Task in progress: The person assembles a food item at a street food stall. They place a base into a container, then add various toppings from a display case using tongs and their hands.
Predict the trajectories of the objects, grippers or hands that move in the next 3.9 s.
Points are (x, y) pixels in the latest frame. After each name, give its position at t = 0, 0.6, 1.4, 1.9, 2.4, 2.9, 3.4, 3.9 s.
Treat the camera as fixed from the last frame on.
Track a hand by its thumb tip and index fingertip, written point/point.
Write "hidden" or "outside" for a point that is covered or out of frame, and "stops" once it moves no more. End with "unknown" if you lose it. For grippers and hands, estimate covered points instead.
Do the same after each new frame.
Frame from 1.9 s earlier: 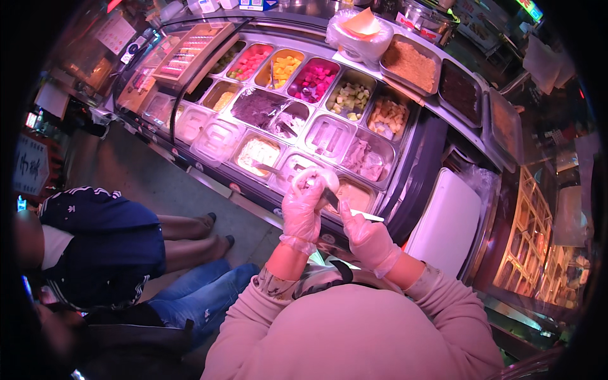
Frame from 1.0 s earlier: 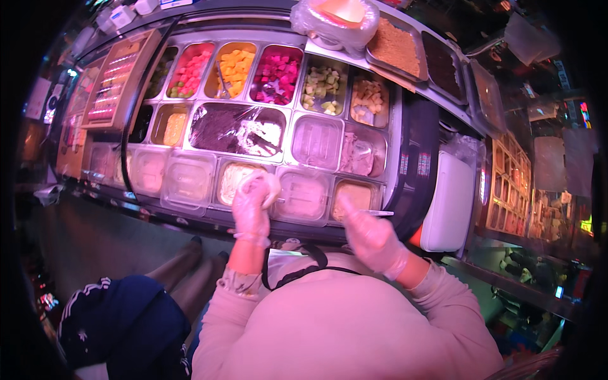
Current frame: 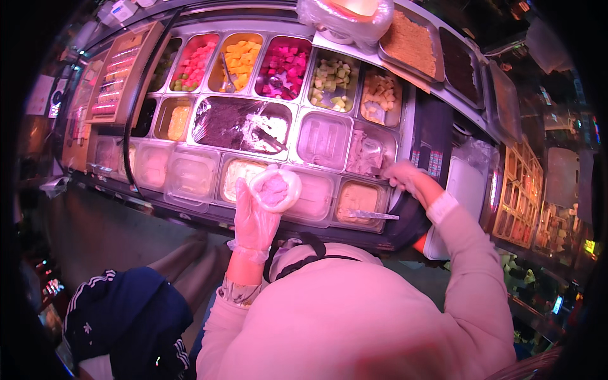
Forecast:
round white dough wrapper with fillings: (275, 189) (285, 172) (222, 202) (233, 223) (232, 212) (240, 187) (248, 150) (233, 194)
metal taro paste spatula: (382, 175) (335, 198) (390, 167) stops
metal purple rice spatula: (269, 139) (269, 139) (269, 139) (271, 129) (249, 143) (278, 116) (269, 160) (270, 129)
left hand: (236, 181)/(271, 167) (307, 178)/(288, 157) (224, 198)/(221, 188) (239, 222)/(235, 209) (227, 207)/(238, 201) (217, 180)/(243, 174) (256, 143)/(262, 144) (240, 189)/(244, 185)
right hand: (384, 176)/(386, 178) (349, 215)/(342, 220) (331, 142)/(334, 143) (279, 133)/(283, 133) (263, 150)/(265, 148) (301, 110)/(294, 111) (295, 184)/(290, 171) (281, 138)/(284, 137)

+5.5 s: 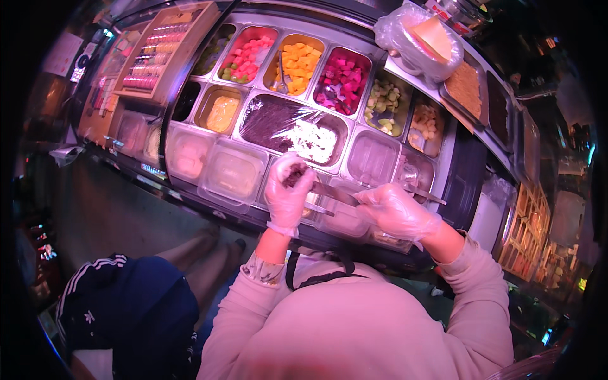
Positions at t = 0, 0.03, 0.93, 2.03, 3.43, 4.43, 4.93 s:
round white dough wrapper with fillings: (292, 173) (288, 175) (291, 230) (285, 237) (234, 246) (235, 239) (239, 241)
metal purple rice spatula: (337, 195) (337, 198) (338, 205) (319, 138) stops
clear plastic tub lid: (345, 212) (345, 212) (345, 212) (357, 211) (220, 185) hidden hidden
clear plastic tub lid: (189, 154) (189, 154) (189, 154) (189, 154) (215, 163) (228, 178) (228, 178)
left hand: (312, 176)/(299, 161) (305, 174)/(291, 161) (268, 218)/(288, 211) (266, 219)/(290, 222) (201, 241)/(237, 230) (201, 233)/(243, 227) (206, 236)/(244, 230)
right hand: (359, 210)/(354, 201) (362, 212)/(357, 204) (361, 222)/(353, 216) (385, 207)/(388, 206) (201, 135)/(206, 135) (210, 161)/(216, 155) (203, 164)/(205, 164)

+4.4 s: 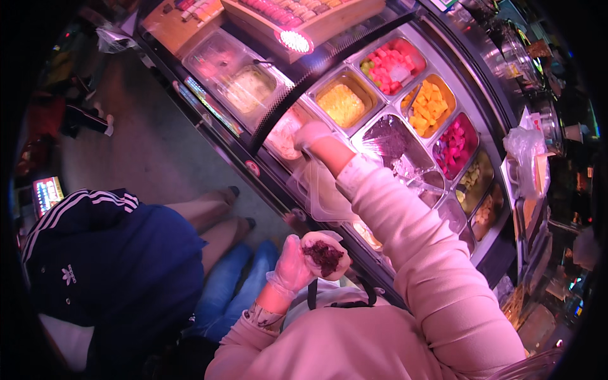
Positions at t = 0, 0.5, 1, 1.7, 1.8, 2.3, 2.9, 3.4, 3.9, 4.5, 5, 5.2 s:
round white dough wrapper with fillings: (325, 256) (319, 255) (321, 248) (368, 195) (367, 201) (362, 257) (312, 237) (294, 223) (296, 191) (331, 198) (345, 215) (339, 217)
metal cream spatula: hidden (286, 126) (302, 131) (369, 224) (375, 235) (395, 250) (338, 169) (292, 136) (336, 140) (370, 194) (366, 226) (369, 249)
left hand: (284, 234)/(334, 245) (280, 234)/(327, 244) (275, 230)/(327, 234) (305, 182)/(361, 154) (299, 195)/(358, 160) (311, 242)/(367, 229) (268, 214)/(314, 216) (247, 207)/(292, 201) (250, 179)/(289, 168) (292, 178)/(328, 167) (288, 206)/(342, 175) (275, 218)/(334, 174)
right hand: (294, 143)/(302, 139) (291, 144)/(291, 144) (318, 129)/(318, 130) (380, 251)/(377, 230) (392, 263)/(387, 246) (418, 263)/(412, 251) (360, 179)/(367, 188) (298, 147)/(301, 146) (360, 153)/(354, 150) (389, 210)/(381, 201) (387, 252)/(382, 232) (380, 274)/(381, 256)

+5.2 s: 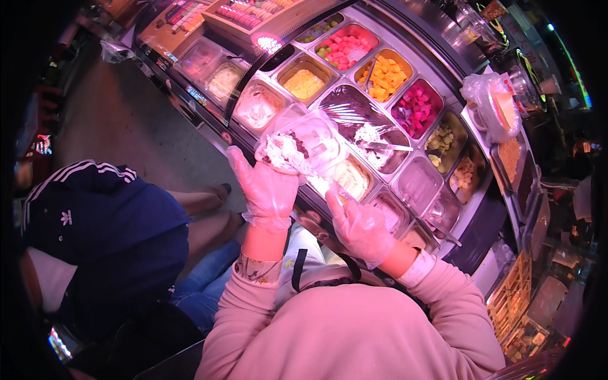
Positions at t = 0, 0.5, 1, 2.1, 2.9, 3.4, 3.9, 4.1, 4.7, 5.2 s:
round white dough wrapper with fillings: (287, 153) (304, 179) (309, 175) (361, 231) (381, 205) (389, 234) (356, 220) (358, 225) (370, 225) (390, 227)
metal cream spatula: (321, 186) (333, 150) (392, 192) (391, 231) (429, 247) (424, 244) (387, 221) (372, 230) (414, 231) (406, 246)
left hand: (229, 148)/(282, 121) (261, 156)/(302, 147) (266, 157)/(308, 147) (331, 209)/(368, 207) (346, 190)/(376, 172) (372, 203)/(394, 197) (323, 199)/(359, 190) (328, 209)/(360, 198) (345, 205)/(374, 199) (367, 206)/(391, 196)
right hand: (339, 217)/(331, 190) (358, 178)/(354, 167) (419, 215)/(410, 214) (401, 240)/(395, 242) (436, 279)/(442, 264) (440, 261)/(432, 254) (394, 237)/(394, 237) (380, 246)/(380, 244) (423, 256)/(417, 259) (413, 271)/(418, 255)

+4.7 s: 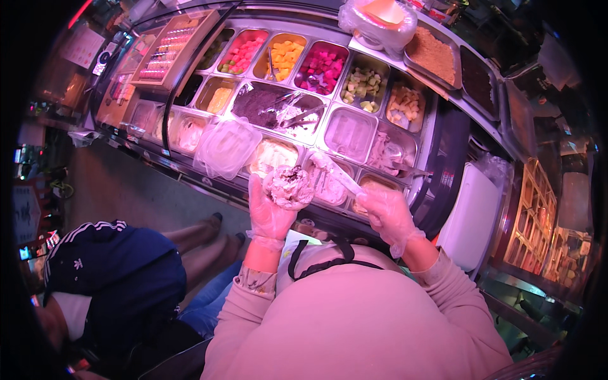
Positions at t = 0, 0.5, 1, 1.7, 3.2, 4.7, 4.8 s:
round white dough wrapper with fillings: (289, 186) (309, 180) (273, 163) (282, 158) (276, 203) (286, 172) (290, 159)
metal cream spatula: (340, 176) (334, 193) (348, 174) hidden (334, 195) stops
left hand: (251, 176)/(285, 162) (268, 168)/(298, 152) (239, 152)/(269, 142) (245, 137)/(282, 134) (242, 186)/(277, 181) (232, 159)/(280, 151) (237, 145)/(285, 138)
right hand: (361, 197)/(358, 204) (358, 218)/(347, 197) (366, 201)/(362, 189) (306, 138)/(303, 134) (340, 106)/(345, 108) (404, 126)/(403, 124) (402, 126)/(402, 125)

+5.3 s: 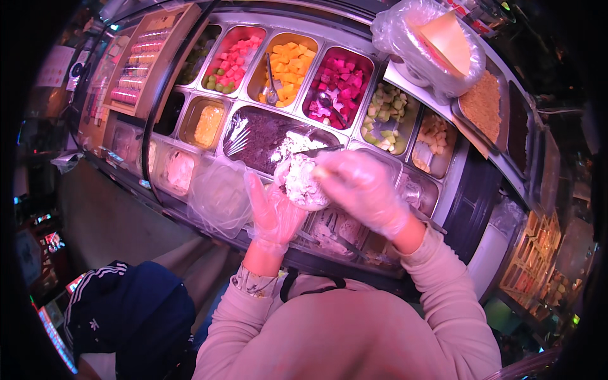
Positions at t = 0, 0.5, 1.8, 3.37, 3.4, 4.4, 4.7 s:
round white dough wrapper with fillings: (305, 181) (292, 193) (266, 207) (214, 202) (215, 201) (220, 156) (235, 125)
metal mango spoon: (270, 80) (270, 80) (270, 80) (289, 86) (286, 87) (288, 87) (294, 95)
pale orange fruit chunk: (319, 173) (286, 192) (258, 209) (207, 206) (208, 205) (211, 154) (226, 123)
pale green fruit chunk: hidden hidden (275, 215) (218, 214) (219, 213) (224, 164) (241, 127)
left hand: (243, 173)/(297, 154) (235, 187)/(287, 167) (217, 208)/(259, 180) (207, 214)/(214, 184) (204, 205)/(214, 182) (177, 151)/(221, 135) (197, 120)/(227, 107)
right hand: (325, 177)/(326, 167) (358, 132)/(355, 130) (295, 201)/(287, 192) (290, 66)/(295, 66) (288, 68)/(293, 68) (318, 90)/(317, 92) (317, 94)/(315, 96)

